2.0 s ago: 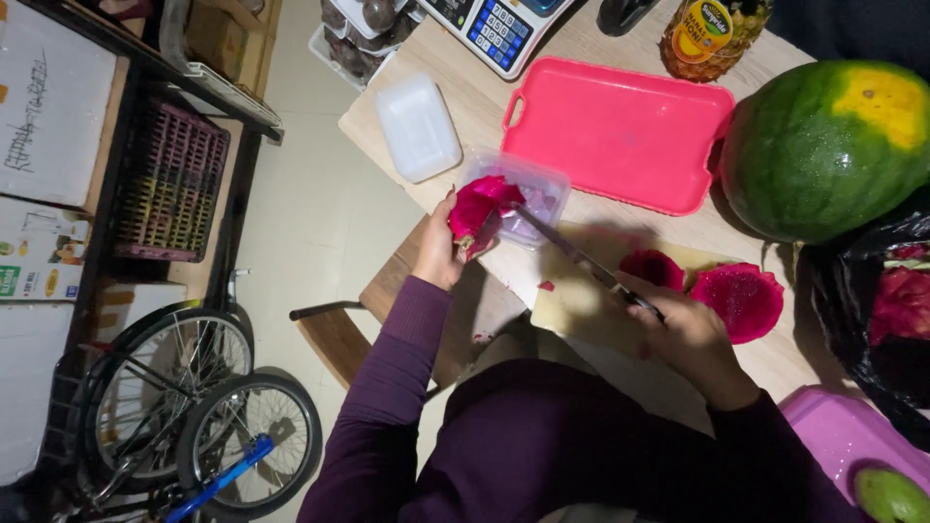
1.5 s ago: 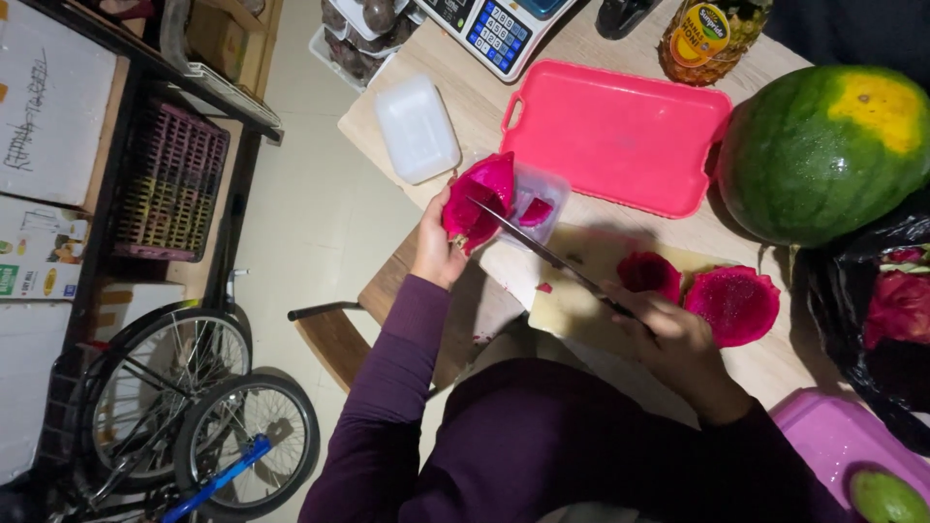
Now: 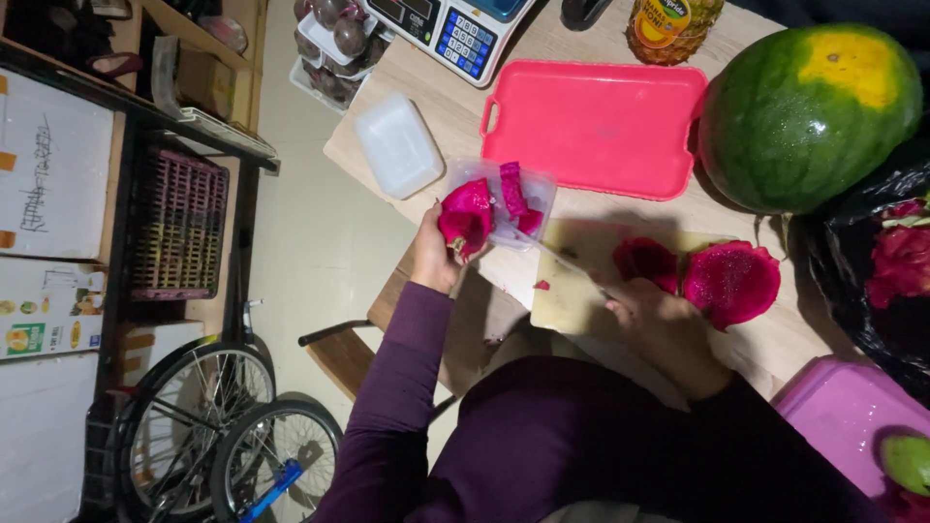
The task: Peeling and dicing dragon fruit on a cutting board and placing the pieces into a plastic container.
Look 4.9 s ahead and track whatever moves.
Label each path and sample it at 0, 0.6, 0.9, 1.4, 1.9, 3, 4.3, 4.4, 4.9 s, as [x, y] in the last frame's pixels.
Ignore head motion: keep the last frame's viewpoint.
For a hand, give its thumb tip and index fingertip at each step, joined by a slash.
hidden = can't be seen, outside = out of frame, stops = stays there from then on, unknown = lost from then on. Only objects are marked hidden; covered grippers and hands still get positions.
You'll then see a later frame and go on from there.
black-handled kitchen knife: [570, 270] [556, 275] [556, 275] [558, 271] [611, 256] outside [898, 404] [901, 409] [707, 365]
partly cut dragon fruit wedge: [466, 216] [466, 196] [467, 195] [466, 200] [436, 207] outside hidden hidden hidden
large dragon fruit wedge: [647, 264] [647, 264] [647, 264] [647, 264] [647, 264] [647, 264] [658, 296] [662, 299] [562, 316]
left hand: [442, 198]/[457, 208] [431, 183]/[452, 187] [438, 186]/[455, 187] [440, 202]/[454, 207] [420, 202]/[427, 203] [927, 332]/outside [644, 278]/[641, 268] [649, 284]/[644, 282] [525, 272]/[559, 289]
right hand: [602, 300]/[609, 295] [609, 315]/[594, 292] [601, 315]/[595, 295] [585, 345]/[582, 295] [631, 297]/[618, 266] outside [883, 504]/[928, 457] [885, 505]/outside [696, 390]/[689, 348]

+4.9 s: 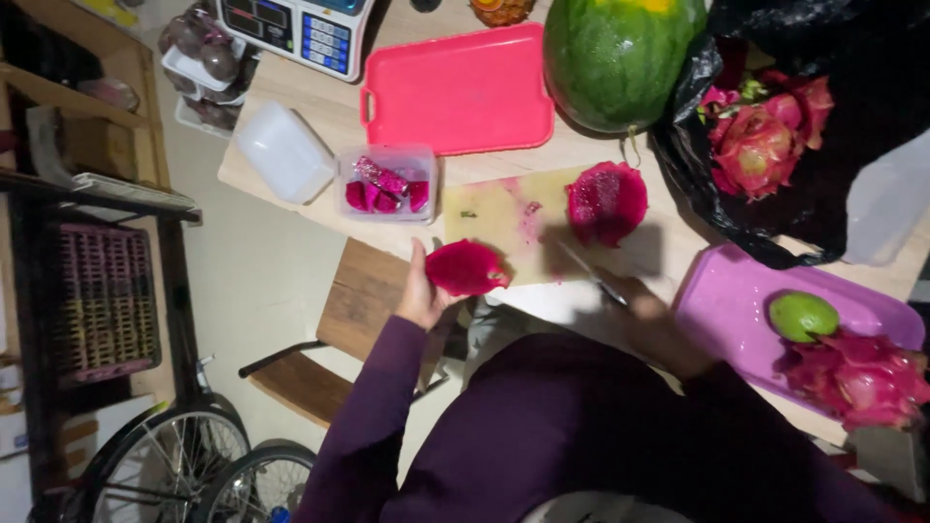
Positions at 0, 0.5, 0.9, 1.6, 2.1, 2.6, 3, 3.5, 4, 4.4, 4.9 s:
black-handled kitchen knife: [596, 276] [523, 216] [542, 243] stops
large dragon fruit wedge: [465, 269] [481, 251] [556, 225] [552, 232] [531, 210] [533, 216] [535, 222] [539, 234] [548, 215] [545, 232] [531, 240]
left hand: [418, 234]/[460, 246] [413, 218]/[478, 221] [496, 194]/[528, 197] [525, 197]/[559, 220] [458, 184]/[519, 185] [469, 188]/[508, 178] [472, 175]/[517, 170] [494, 200]/[522, 196] [476, 183]/[535, 184] [476, 183]/[530, 196] [459, 198]/[511, 201]
right hand: [593, 302]/[580, 267] [530, 247]/[548, 237] [592, 211]/[578, 200] [599, 187]/[576, 173] [592, 188]/[585, 176] [600, 198]/[593, 189] [599, 223]/[599, 209] [598, 242]/[596, 200] [607, 224]/[609, 187] [586, 247]/[587, 191] [573, 233]/[561, 201]

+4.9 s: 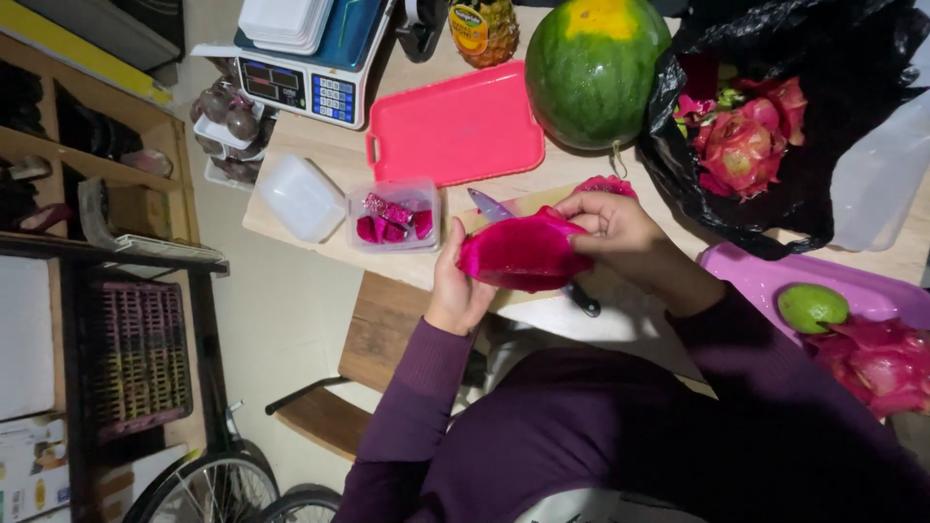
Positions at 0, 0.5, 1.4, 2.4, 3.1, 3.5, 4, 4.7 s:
black-handled kitchen knife: [535, 254] [535, 254] [524, 237] [575, 253] [563, 264] [508, 226] [445, 255] [443, 264]
large dragon fruit wedge: [523, 251] [500, 253] [422, 262] [447, 239] [438, 256] [350, 266] [348, 240] [363, 240]
left hand: [455, 221]/[503, 219] [433, 226]/[490, 236] [365, 258]/[407, 253] [391, 216]/[439, 217] [391, 234]/[432, 234] [305, 281]/[335, 256] [310, 250]/[333, 236] [329, 236]/[348, 234]
right hand: [560, 241]/[547, 213] [535, 252]/[526, 226] [543, 269]/[548, 266] [686, 289]/[646, 252] [660, 304]/[614, 258] [583, 273]/[554, 230] [497, 287]/[482, 261] [483, 287]/[460, 263]

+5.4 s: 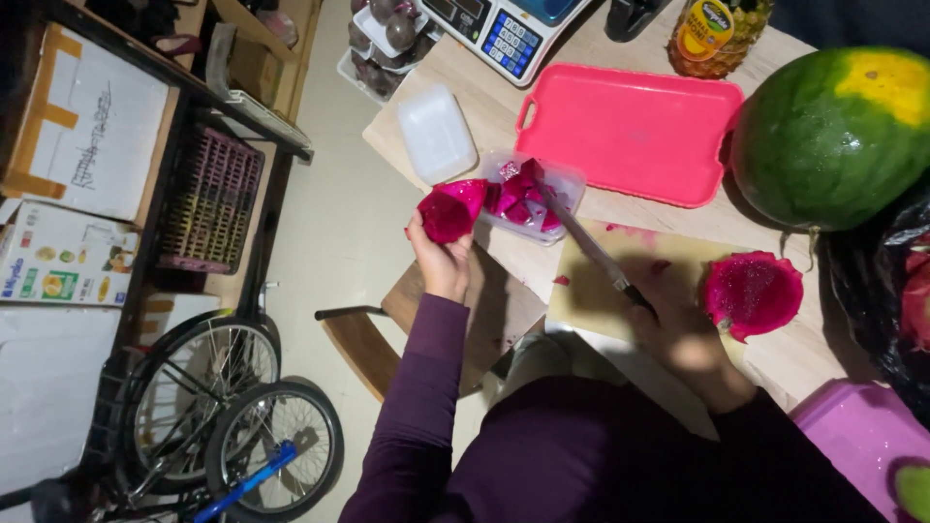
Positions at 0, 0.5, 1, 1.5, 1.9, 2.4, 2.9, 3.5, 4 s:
black-handled kitchen knife: [593, 251] [555, 264] [553, 264] [566, 277] [561, 270] [569, 270] [618, 268] [612, 231] [600, 205]
large dragon fruit wedge: [449, 211] [466, 206] [488, 198] [505, 200] [505, 201] [505, 203] [476, 206] [412, 241] [409, 250]
left hand: [412, 206]/[434, 205] [425, 210]/[451, 199] [453, 206]/[474, 193] [473, 197]/[491, 190] [473, 200]/[490, 200] [475, 196]/[487, 199] [443, 198]/[455, 197] [373, 243]/[394, 237] [373, 262]/[392, 262]
right hand: [624, 309]/[618, 268] [594, 316]/[593, 288] [599, 324]/[590, 293] [603, 329]/[593, 292] [602, 326]/[581, 282] [610, 328]/[589, 287] [644, 307]/[636, 292] [649, 280]/[638, 250] [646, 288]/[615, 212]

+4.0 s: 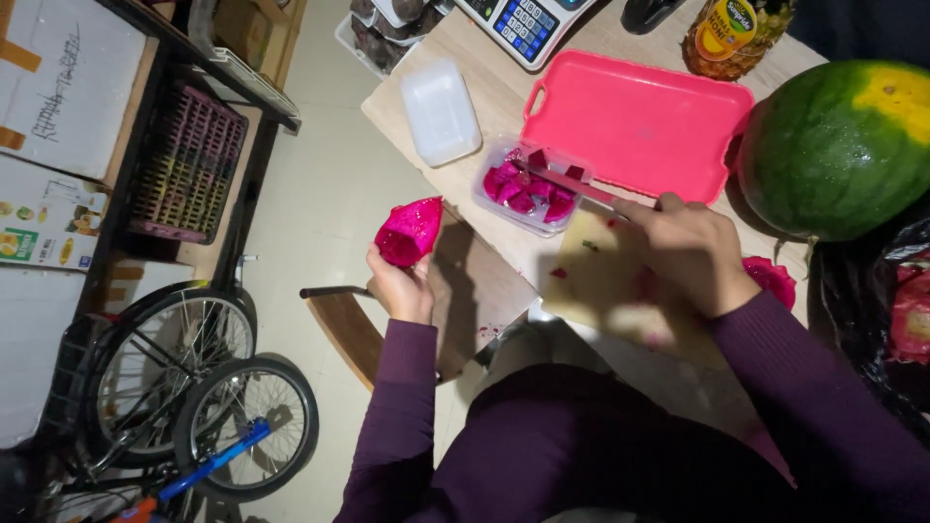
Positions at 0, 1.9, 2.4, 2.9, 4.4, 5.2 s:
black-handled kitchen knife: [610, 200] [656, 295] stops
large dragon fruit wedge: [408, 232] hidden [457, 224] [343, 232] [454, 144] [457, 165]
clear plastic lid: hidden outside outside [529, 173] [524, 184] [531, 193]
right hand: [650, 288]/[626, 209] outside outside [557, 220]/[557, 146] [525, 223]/[524, 155] [499, 221]/[499, 158]

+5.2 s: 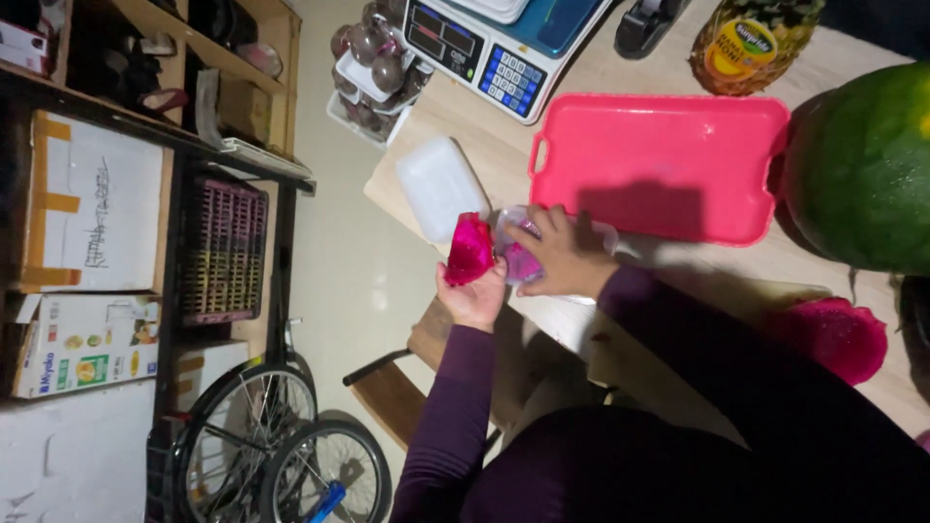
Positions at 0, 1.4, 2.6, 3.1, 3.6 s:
large dragon fruit wedge: [469, 250] [459, 255] [389, 381] [387, 379] [401, 378]
clear plastic lid: [552, 251] [544, 248] [521, 259] [521, 259] hidden
empty translucent plastic container: [440, 187] [440, 187] [452, 182] [454, 184] [565, 245]
left hand: [440, 256]/[466, 238] [428, 262]/[452, 243] [359, 393]/[380, 363] [354, 392]/[376, 360] [364, 386]/[384, 374]
right hand: [524, 298]/[511, 231] [557, 306]/[533, 237] [472, 189]/[481, 184] [463, 179]/[470, 178] [585, 226]/[591, 216]

